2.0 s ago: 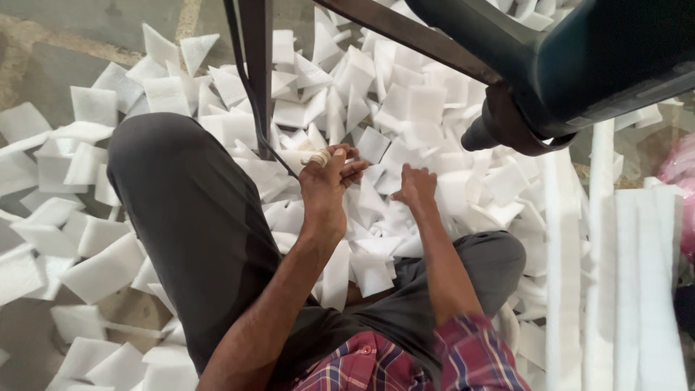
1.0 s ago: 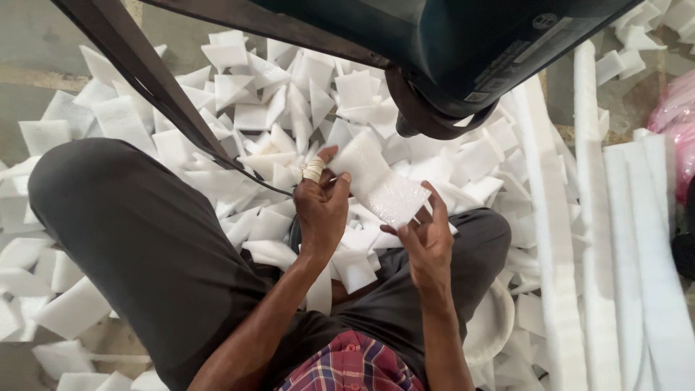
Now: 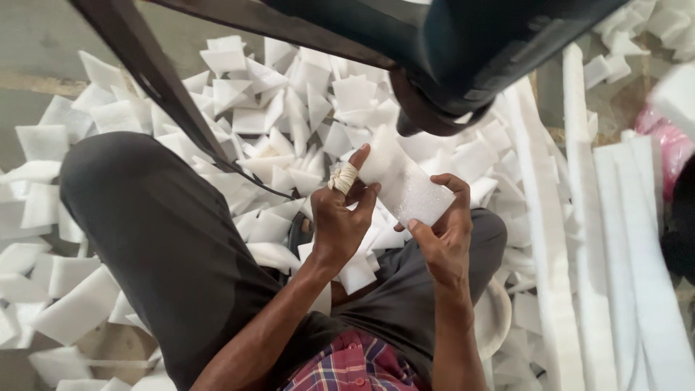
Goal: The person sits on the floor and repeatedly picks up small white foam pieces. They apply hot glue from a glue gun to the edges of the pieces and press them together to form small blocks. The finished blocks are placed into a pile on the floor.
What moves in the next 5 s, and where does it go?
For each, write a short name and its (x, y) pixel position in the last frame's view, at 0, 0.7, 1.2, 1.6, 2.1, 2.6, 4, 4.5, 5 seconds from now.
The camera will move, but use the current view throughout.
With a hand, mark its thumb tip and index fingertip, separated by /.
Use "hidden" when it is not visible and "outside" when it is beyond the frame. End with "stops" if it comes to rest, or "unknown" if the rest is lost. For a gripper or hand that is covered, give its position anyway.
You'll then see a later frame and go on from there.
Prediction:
white foam square: (424, 200) (422, 239) (414, 220) (456, 223) (439, 221) (403, 244) (433, 228) (410, 223) (403, 180)
white foam square: (384, 163) (398, 198) (427, 192) (445, 188) hidden hidden hidden hidden hidden
white foam square: hidden hidden hidden (371, 226) (336, 189) (370, 213) (401, 219) (383, 218) (377, 176)
left hand: (375, 187)/(365, 146) (390, 220)/(390, 206) (361, 196)/(356, 184) (353, 214)/(358, 205) (351, 202)/(348, 203) (375, 220)/(371, 209) (409, 235)/(408, 197) (372, 233)/(378, 190) (324, 181)/(371, 136)
right hand: (412, 221)/(435, 176) (439, 245)/(439, 216) (414, 233)/(423, 221) (465, 224)/(466, 202) (444, 225)/(456, 201) (415, 241)/(418, 223) (436, 234)/(458, 205) (414, 222)/(428, 192) (410, 178)/(423, 146)

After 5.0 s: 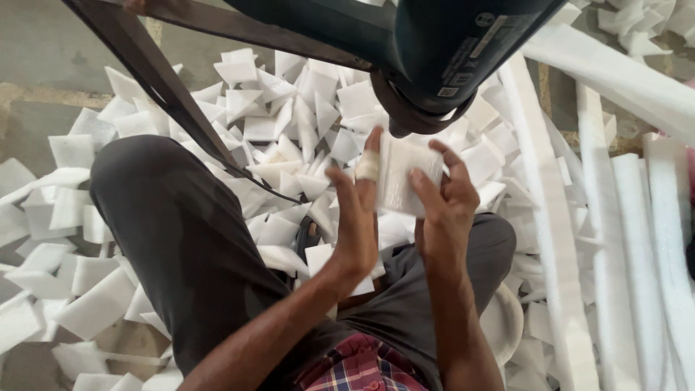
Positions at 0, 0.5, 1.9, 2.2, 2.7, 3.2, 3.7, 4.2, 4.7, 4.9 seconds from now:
white foam square: (408, 177) (414, 175) (424, 215) (437, 224) (439, 232) (428, 227) (417, 211) (419, 189) (403, 229) (402, 221)
white foam square: (382, 172) hidden (399, 198) (406, 206) (413, 214) hidden hidden hidden hidden hidden
left hand: (328, 173)/(379, 133) (377, 176)/(386, 147) (398, 210)/(398, 182) (409, 230)/(405, 182) (410, 238)/(412, 187) (401, 234)/(399, 192) (341, 211)/(374, 170) (412, 207)/(388, 146) (391, 243)/(376, 194) (383, 240)/(376, 197)
right hand: (416, 175)/(431, 145) (412, 174)/(430, 147) (420, 249)/(441, 225) (438, 245)/(472, 207) (441, 232)/(456, 208) (431, 224)/(439, 200) (420, 202)/(425, 174) (415, 177)/(424, 152) (419, 222)/(411, 194) (414, 219)/(417, 187)

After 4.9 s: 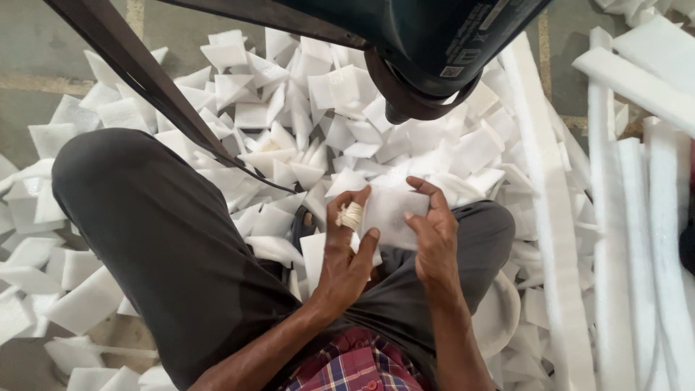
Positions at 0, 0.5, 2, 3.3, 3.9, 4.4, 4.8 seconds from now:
white foam square: (393, 214) (391, 160) (390, 175) (392, 204) (396, 174) (389, 210) (395, 215)
left hand: (373, 234)/(366, 190) (364, 165)/(360, 146) (353, 187)/(355, 170) (370, 174)/(369, 159) (377, 133)/(375, 121) (377, 172)/(376, 160) (370, 187)/(382, 175)
right hand: (405, 212)/(407, 179) (411, 177)/(402, 165) (402, 205)/(413, 184) (408, 186)/(416, 174) (413, 149)/(422, 136) (403, 181)/(407, 168) (419, 201)/(413, 170)

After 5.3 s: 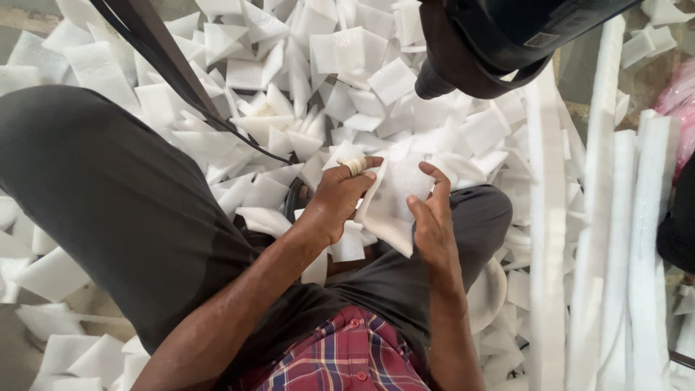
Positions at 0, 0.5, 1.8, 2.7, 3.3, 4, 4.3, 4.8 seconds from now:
white foam piece: hidden hidden (398, 212) (400, 189) (368, 219) (385, 215) (405, 209) (411, 204)
white foam piece: hidden hidden (368, 183) (345, 162) (365, 211) (360, 216) (353, 207) (387, 198)
left hand: (371, 178)/(380, 166) (315, 135)/(320, 125) (369, 187)/(372, 176) (355, 176)/(351, 141) (373, 233)/(383, 227) (362, 239)/(355, 212) (354, 217)/(351, 188) (389, 212)/(383, 171)
right hand: (412, 195)/(421, 159) (520, 152)/(510, 138) (398, 205)/(407, 187) (404, 201)/(411, 191) (364, 225)/(369, 199) (377, 225)/(412, 194) (410, 218)/(430, 187) (415, 212)/(431, 178)

